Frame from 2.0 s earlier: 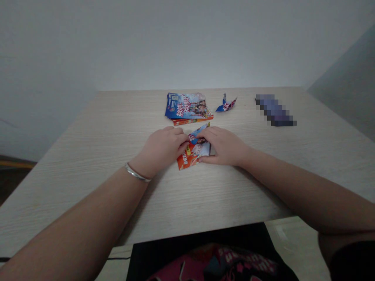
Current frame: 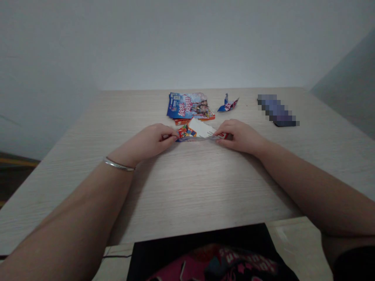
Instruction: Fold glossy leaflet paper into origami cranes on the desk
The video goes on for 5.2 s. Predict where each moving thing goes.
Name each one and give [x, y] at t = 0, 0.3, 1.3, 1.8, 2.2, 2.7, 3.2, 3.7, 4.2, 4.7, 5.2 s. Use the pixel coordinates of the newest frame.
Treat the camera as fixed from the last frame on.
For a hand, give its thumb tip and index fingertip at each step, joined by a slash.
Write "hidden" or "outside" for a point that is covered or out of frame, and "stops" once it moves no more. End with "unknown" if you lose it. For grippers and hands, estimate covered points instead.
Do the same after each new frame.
glossy blue and orange leaflet square: [198, 133] [197, 131] [197, 135] [193, 140] [192, 141] [193, 134] [193, 134] [190, 133] [187, 131] [187, 131] [184, 129]
left hand: [177, 140]/[177, 145] [181, 137]/[177, 140] [182, 146]/[183, 135] [176, 143]/[186, 141] [185, 159]/[188, 157] [189, 145]/[179, 156] [185, 146]/[178, 150] [185, 150]/[187, 150] [181, 149]/[185, 143] [182, 150]/[186, 142] [183, 149]/[183, 143]
right hand: [216, 140]/[214, 138] [214, 134]/[218, 139] [214, 144]/[214, 137] [210, 153]/[210, 149] [210, 152]/[211, 150] [211, 146]/[214, 148] [209, 146]/[201, 145] [207, 144]/[200, 143] [204, 141]/[200, 142] [203, 142]/[200, 143] [204, 139]/[199, 139]

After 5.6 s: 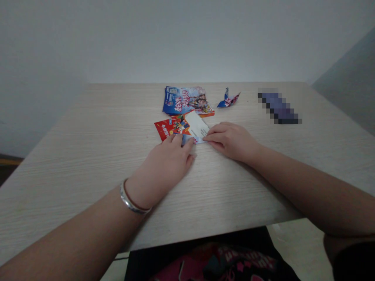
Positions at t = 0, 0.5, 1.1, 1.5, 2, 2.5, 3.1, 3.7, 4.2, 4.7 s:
left hand: [193, 154]/[192, 141] [192, 154]/[192, 141] [195, 157]/[192, 143] [196, 157]/[198, 140] [196, 157]/[198, 140] [196, 157]/[197, 140] [198, 159]/[196, 142] [198, 158]/[201, 141] stops
right hand: [209, 141]/[203, 142] [209, 142]/[204, 143] [209, 142]/[204, 143] [213, 141]/[206, 142] [220, 142]/[214, 145] [225, 136]/[217, 137] [216, 140]/[211, 142] [216, 141]/[209, 142] [216, 139]/[210, 139] [217, 142]/[210, 143]

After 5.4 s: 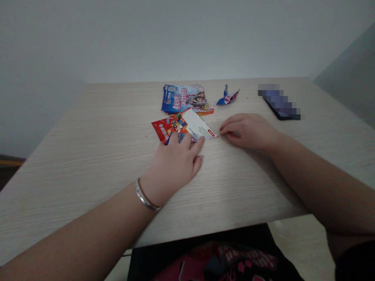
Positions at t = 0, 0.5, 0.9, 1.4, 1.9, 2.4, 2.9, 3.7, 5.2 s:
glossy blue and orange leaflet square: [185, 126] [184, 126] [184, 126] [184, 126] [185, 127] [189, 128] [187, 127] [188, 128] [196, 129]
left hand: [200, 155]/[202, 139] [200, 156]/[202, 139] [200, 156]/[202, 139] [200, 156]/[202, 138] [201, 156]/[203, 139] [191, 157]/[192, 143] [186, 160]/[178, 150] [192, 147]/[194, 144] [193, 137]/[190, 142]
right hand: [226, 134]/[219, 136] [218, 139]/[210, 139] [215, 141]/[209, 142] [215, 142]/[211, 143] [216, 142]/[211, 142] [219, 141]/[214, 143] [219, 140]/[214, 142] [213, 142]/[212, 142] [229, 131]/[227, 131]

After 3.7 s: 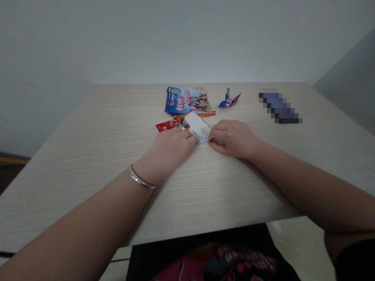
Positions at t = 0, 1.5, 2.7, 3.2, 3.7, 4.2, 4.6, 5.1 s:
glossy blue and orange leaflet square: [187, 128] [194, 129] [194, 132] [199, 136] [200, 134] [203, 128] [203, 133] [202, 133]
left hand: [191, 146]/[193, 143] [191, 136]/[189, 141] [193, 153]/[192, 155] [190, 150]/[187, 153] [181, 146]/[180, 147] [194, 144]/[197, 142] [193, 145]/[190, 141] [198, 153]/[195, 135]
right hand: [211, 142]/[210, 142] [226, 132]/[224, 132] [213, 152]/[213, 156] [219, 150]/[225, 151] [226, 147]/[231, 145] [217, 146]/[212, 145] [223, 142]/[211, 137] [224, 142]/[210, 134]

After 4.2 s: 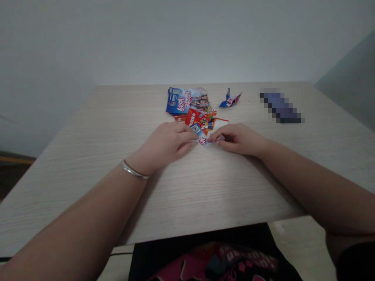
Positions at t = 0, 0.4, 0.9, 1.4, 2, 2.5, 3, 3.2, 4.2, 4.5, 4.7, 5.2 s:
glossy blue and orange leaflet square: [202, 128] [202, 133] [201, 133] [203, 137] [205, 135] [206, 136] [207, 136] [211, 134] [215, 132] [212, 133] stops
left hand: [193, 143]/[196, 142] [192, 144]/[189, 140] [196, 152]/[194, 135] [194, 156]/[194, 134] [190, 148]/[195, 134] [189, 146]/[194, 141] [196, 148]/[196, 144] [195, 148]/[200, 144] [203, 168]/[207, 143] [203, 167]/[207, 143] [200, 167]/[206, 144] [200, 169]/[204, 144]
right hand: [215, 145]/[211, 144] [222, 141]/[210, 136] [223, 142]/[209, 134] [220, 159]/[207, 137] [220, 151]/[217, 150] [216, 141]/[217, 145] [213, 137]/[220, 142] [216, 135]/[222, 138] [221, 129]/[224, 128] [211, 136]/[216, 136] stops

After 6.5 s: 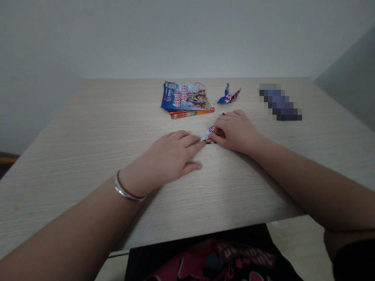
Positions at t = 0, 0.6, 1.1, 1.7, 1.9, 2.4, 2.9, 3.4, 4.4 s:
left hand: [201, 167]/[205, 144] [202, 165]/[202, 144] [200, 157]/[194, 149] [198, 154]/[203, 143] [198, 150]/[203, 144] [197, 150]/[204, 143] [199, 156]/[204, 141] stops
right hand: [209, 136]/[216, 135] [210, 136]/[218, 136] [212, 135]/[219, 136] [212, 141]/[221, 136] [215, 141]/[220, 139] [217, 138]/[216, 140] [215, 133]/[216, 135] [215, 130]/[217, 131] [209, 130]/[212, 131]

